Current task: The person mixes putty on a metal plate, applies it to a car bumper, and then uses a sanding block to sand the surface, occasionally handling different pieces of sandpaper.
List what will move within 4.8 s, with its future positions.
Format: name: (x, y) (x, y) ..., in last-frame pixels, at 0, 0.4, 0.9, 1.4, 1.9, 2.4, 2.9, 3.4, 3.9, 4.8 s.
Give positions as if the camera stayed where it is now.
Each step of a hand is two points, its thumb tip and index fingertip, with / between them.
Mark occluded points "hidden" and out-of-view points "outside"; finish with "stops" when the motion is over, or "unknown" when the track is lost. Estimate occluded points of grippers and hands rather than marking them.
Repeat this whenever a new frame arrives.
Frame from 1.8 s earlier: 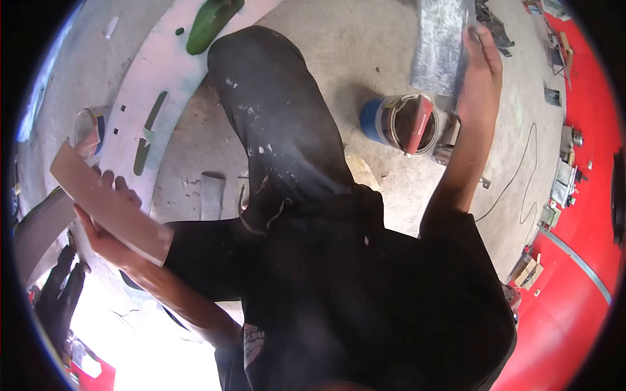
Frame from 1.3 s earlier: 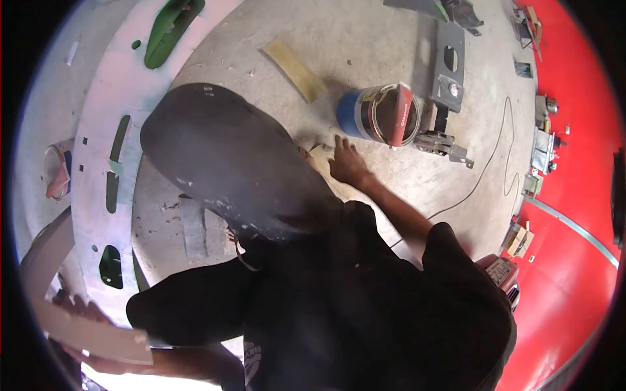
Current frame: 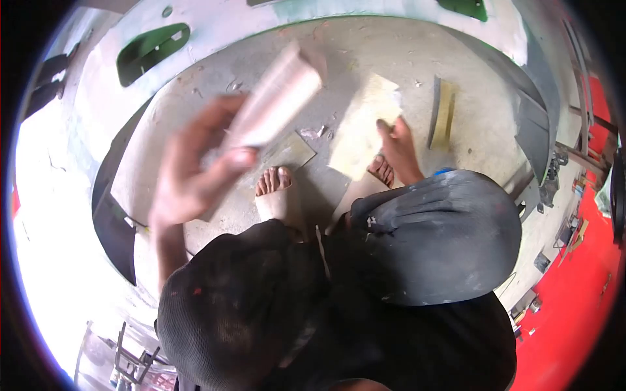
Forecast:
wooden sanding block: (269, 108) (314, 123) (317, 128) (324, 122) (310, 123) (305, 134) (301, 134) (309, 131) (149, 188) (83, 209)
worn gray sandpaper sheet with pale yellow back: (364, 127) (340, 118) (337, 126) (339, 125) (326, 115) (310, 134) (306, 133) (311, 130) hidden hidden
car bumper patched with pink putty: (264, 18) (264, 18) (264, 18) (264, 18) (264, 18) (264, 18) (264, 18) (264, 18) (264, 18) (211, 10)
left hand: (252, 151)/(256, 99) (325, 122)/(308, 90) (326, 132)/(312, 96) (340, 149)/(319, 96) (318, 132)/(307, 95) (291, 113)/(321, 116) (293, 113)/(315, 118) (315, 125)/(318, 113) (166, 207)/(144, 185) (80, 209)/(71, 210)
right hand: (376, 123)/(376, 122) (342, 118)/(331, 109) (345, 101)/(331, 116) (350, 97)/(334, 104) (333, 102)/(321, 109) (316, 126)/(338, 101) (316, 128)/(336, 106) (317, 114)/(320, 103) (313, 62)/(271, 76) (126, 8)/outside

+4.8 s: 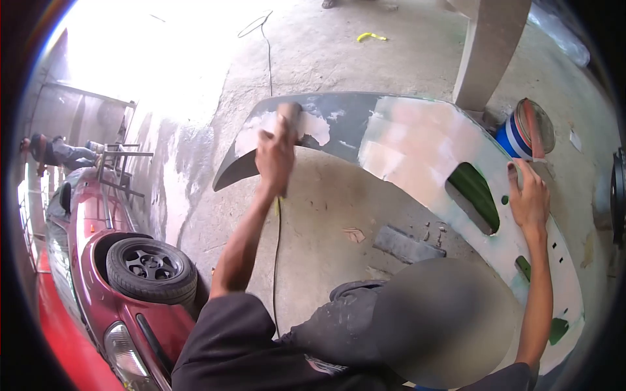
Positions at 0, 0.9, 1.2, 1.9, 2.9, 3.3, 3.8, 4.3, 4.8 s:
wooden sanding block: (287, 132) (260, 117) (258, 114) (261, 118) (260, 118) (260, 116) (260, 117) (271, 123) (258, 123)
car bumper patched with pink putty: (509, 225) (494, 230) (497, 228) (492, 217) (491, 216) (508, 216) (517, 216) (524, 220) (518, 225)
left hand: (286, 129)/(277, 114) (274, 117)/(257, 107) (271, 116)/(254, 106) (272, 119)/(256, 107) (274, 119)/(256, 107) (273, 121)/(257, 107) (270, 122)/(255, 108) (275, 132)/(263, 114) (260, 119)/(258, 123)
right hand: (512, 163)/(516, 160) (509, 168)/(519, 163) (510, 171)/(520, 164) (512, 175)/(521, 168) (510, 174)/(520, 167) (514, 162)/(518, 175) (528, 152)/(523, 163) (585, 216)/(574, 223) (578, 226)/(575, 234)

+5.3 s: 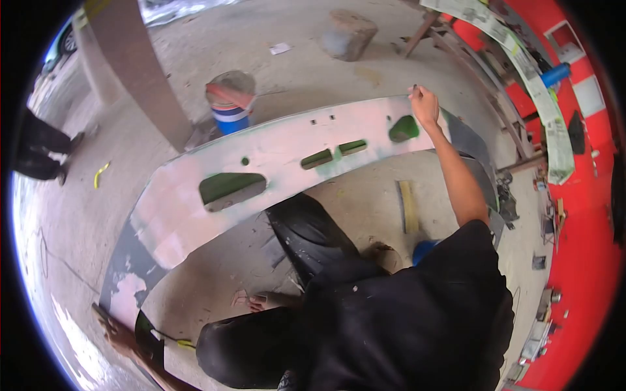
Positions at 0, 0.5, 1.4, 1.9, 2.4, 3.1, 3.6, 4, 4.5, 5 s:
wooden sanding block: (110, 325) (117, 327) (114, 329) (127, 336) (125, 351) (128, 356) (133, 334) (133, 319) (119, 328) (126, 302)
car bumper patched with pink putty: (282, 161) (285, 158) (312, 138) (318, 133) (319, 129) (318, 129) (322, 128) (325, 128) (320, 137) (320, 144)
left hand: (110, 319)/(99, 319) (116, 317)/(109, 310) (118, 327)/(108, 329) (131, 336)/(118, 337) (126, 344)/(119, 349) (129, 349)/(121, 353) (137, 335)/(124, 337) (139, 322)/(125, 322) (126, 321)/(114, 323) (132, 303)/(119, 304)
right hand: (414, 88)/(411, 91) (397, 123)/(397, 120) (402, 104)/(404, 108) (402, 104)/(404, 109) (404, 105)/(406, 106) (402, 104)/(406, 111) stops

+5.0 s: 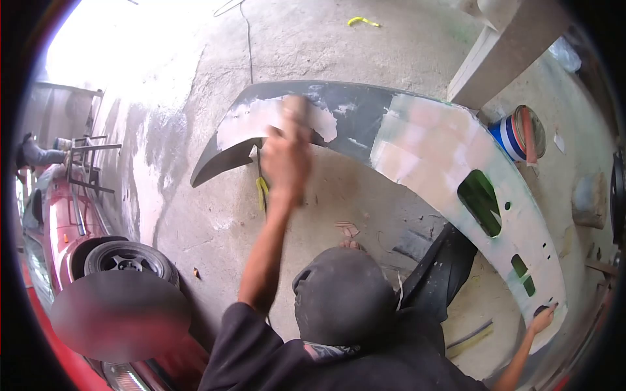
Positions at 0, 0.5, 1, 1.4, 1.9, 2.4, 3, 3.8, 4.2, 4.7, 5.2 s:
wooden sanding block: (295, 122) (306, 115) (296, 110) (289, 107) (281, 103) (297, 115) (227, 124) (220, 130) (234, 126) (261, 126) (239, 116)
car bumper patched with pink putty: (509, 238) (511, 239) (484, 219) (492, 228) (501, 238) (512, 242) (494, 224) (513, 232) (516, 235) (510, 236) (501, 221)
left hand: (298, 130)/(285, 113) (304, 122)/(293, 106) (262, 102)/(251, 88) unknown
right hand: (556, 303)/(551, 305) (557, 302)/(554, 304) (542, 302)/(539, 307) unknown

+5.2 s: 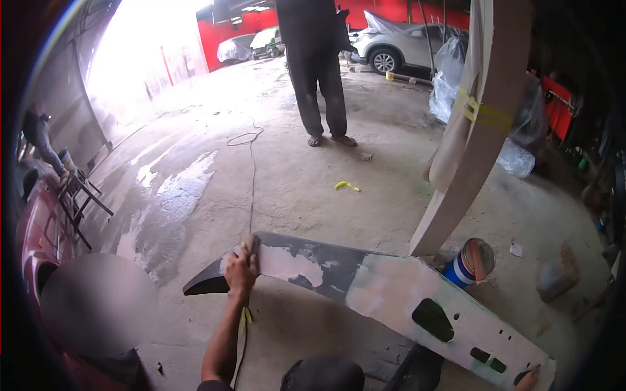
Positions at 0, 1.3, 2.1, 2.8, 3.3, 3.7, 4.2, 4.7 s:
wooden sanding block: (250, 252) hidden (251, 275) (234, 272) (216, 268) (217, 269) (247, 274) (258, 268)
car bumper patched with pink putty: (465, 335) hidden (487, 333) (490, 338) stops

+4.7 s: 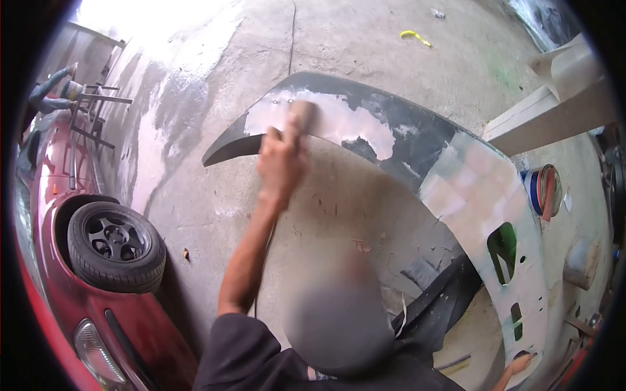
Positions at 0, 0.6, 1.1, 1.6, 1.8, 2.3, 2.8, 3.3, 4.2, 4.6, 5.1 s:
wooden sanding block: (297, 125) (268, 91) (296, 80) (324, 95) (348, 119) (293, 124) (280, 130) (349, 159) (253, 142) (248, 141) (254, 144)
car bumper patched with pink putty: (516, 287) (512, 284) (508, 285) (505, 286) (506, 290) (511, 286) (515, 281) (517, 283) (521, 279) (522, 279) (527, 278)
left hand: (295, 133)/(285, 113) (283, 94)/(268, 81) (311, 85)/(296, 72) (334, 103)/(322, 86) (345, 131)/(338, 108) (307, 134)/(298, 113) (298, 140)/(283, 121) (340, 168)/(330, 142) (272, 143)/(256, 126) (265, 144)/(250, 131) (266, 135)/(245, 130)

